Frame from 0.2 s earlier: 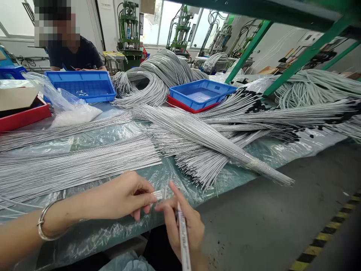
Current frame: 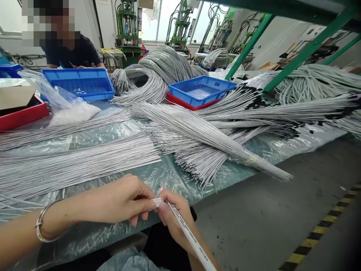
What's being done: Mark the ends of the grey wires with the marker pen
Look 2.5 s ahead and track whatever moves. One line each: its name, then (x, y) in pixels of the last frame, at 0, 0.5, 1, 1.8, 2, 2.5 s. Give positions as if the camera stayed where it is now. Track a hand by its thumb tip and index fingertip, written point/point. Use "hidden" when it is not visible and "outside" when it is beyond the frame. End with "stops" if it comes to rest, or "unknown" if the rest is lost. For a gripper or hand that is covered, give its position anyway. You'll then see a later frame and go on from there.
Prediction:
white marker pen with red end: (188, 232) (186, 230) (188, 233) (209, 234) (199, 230) (189, 219)
left hand: (159, 205)/(144, 221) (154, 202)/(141, 212) (157, 208)/(146, 223) (161, 204)/(145, 207) stops
right hand: (157, 201)/(161, 216) (155, 194)/(161, 210) (154, 196)/(163, 216) (187, 198)/(175, 197) (169, 197)/(166, 199) (166, 191)/(165, 201)

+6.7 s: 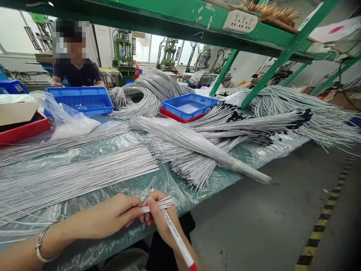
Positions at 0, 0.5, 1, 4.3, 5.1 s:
white marker pen with red end: (173, 230) (194, 231) (190, 235) hidden (180, 227)
small bunch of grey wires: (148, 209) (153, 210) (159, 210) (158, 204) (159, 194)
left hand: (144, 208)/(141, 225) (152, 210)/(148, 226) (157, 212)/(151, 223) (159, 211)/(154, 217) (165, 198)/(160, 213)
right hand: (150, 198)/(146, 206) (169, 198)/(163, 182) (157, 202)/(163, 223) unknown

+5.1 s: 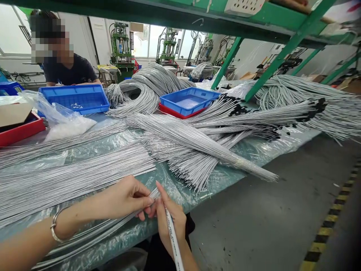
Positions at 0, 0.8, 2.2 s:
white marker pen with red end: (172, 235) (190, 233) (188, 220)
small bunch of grey wires: (151, 197) (155, 201) (155, 205)
right hand: (159, 199)/(157, 181) (159, 196)/(158, 205) (166, 200)/(168, 211)

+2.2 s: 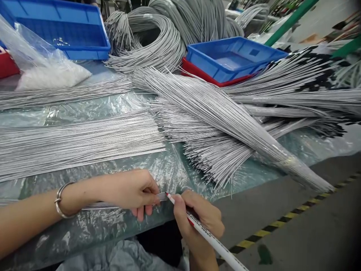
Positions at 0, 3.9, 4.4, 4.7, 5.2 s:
white marker pen with red end: (206, 233) hidden hidden hidden (214, 256)
small bunch of grey wires: (158, 198) (85, 211) (115, 208) (132, 207) (160, 204)
left hand: (163, 201)/(150, 213) (79, 228)/(72, 226) unknown

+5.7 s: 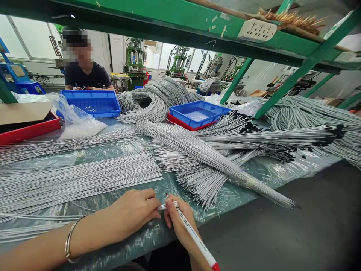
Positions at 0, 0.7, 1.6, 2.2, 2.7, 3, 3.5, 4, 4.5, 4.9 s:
white marker pen with red end: (194, 235) (198, 229) (202, 238) (200, 238) (199, 237) (197, 237) (201, 234) (198, 234) (201, 231) (200, 231)
small bunch of grey wires: (161, 207) (162, 210) (165, 214) (165, 213) (165, 213) (164, 212) (165, 208) (165, 206) (168, 206) (168, 205)
left hand: (158, 211)/(155, 214) (162, 213)/(156, 218) (163, 215)/(158, 223) (168, 213)/(160, 229) (166, 211)/(161, 218) (167, 215)/(164, 219) (172, 208)/(165, 215) (165, 207)/(163, 214) (171, 204)/(165, 221) (171, 207)/(170, 218)
right hand: (166, 196)/(168, 216) (167, 199)/(170, 217) (169, 205)/(172, 224) (169, 205)/(171, 221) (168, 204)/(171, 222) (166, 204)/(170, 223) (170, 200)/(174, 220) (170, 198)/(172, 217) (171, 195)/(174, 214) (173, 196)/(176, 216)

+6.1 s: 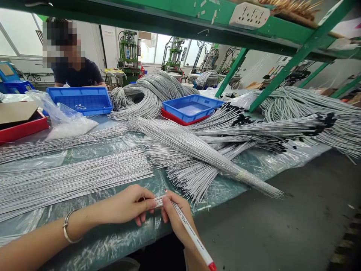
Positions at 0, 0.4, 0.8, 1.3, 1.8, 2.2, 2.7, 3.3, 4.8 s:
white marker pen with red end: (190, 230) (187, 224) (188, 224) (201, 239) (201, 236) (171, 199) (179, 219) (188, 221) (186, 226)
small bunch of grey wires: (158, 202) (157, 199) (157, 205) (165, 206) (166, 201) (146, 171) (155, 180) (158, 191) (156, 196)
left hand: (163, 205)/(156, 218) (157, 200)/(155, 215) (157, 209)/(153, 222) (167, 206)/(166, 223) (169, 205)/(163, 211) (153, 171)/(145, 175) (158, 183)/(150, 194) (149, 194)/(150, 201) (157, 198)/(154, 208)
right hand: (162, 195)/(164, 215) (161, 190)/(164, 209) (159, 194)/(165, 214) (169, 203)/(167, 216) (169, 196)/(172, 218) (162, 172)/(160, 170) (163, 187)/(160, 173) (161, 186)/(159, 195) (158, 188)/(163, 206)

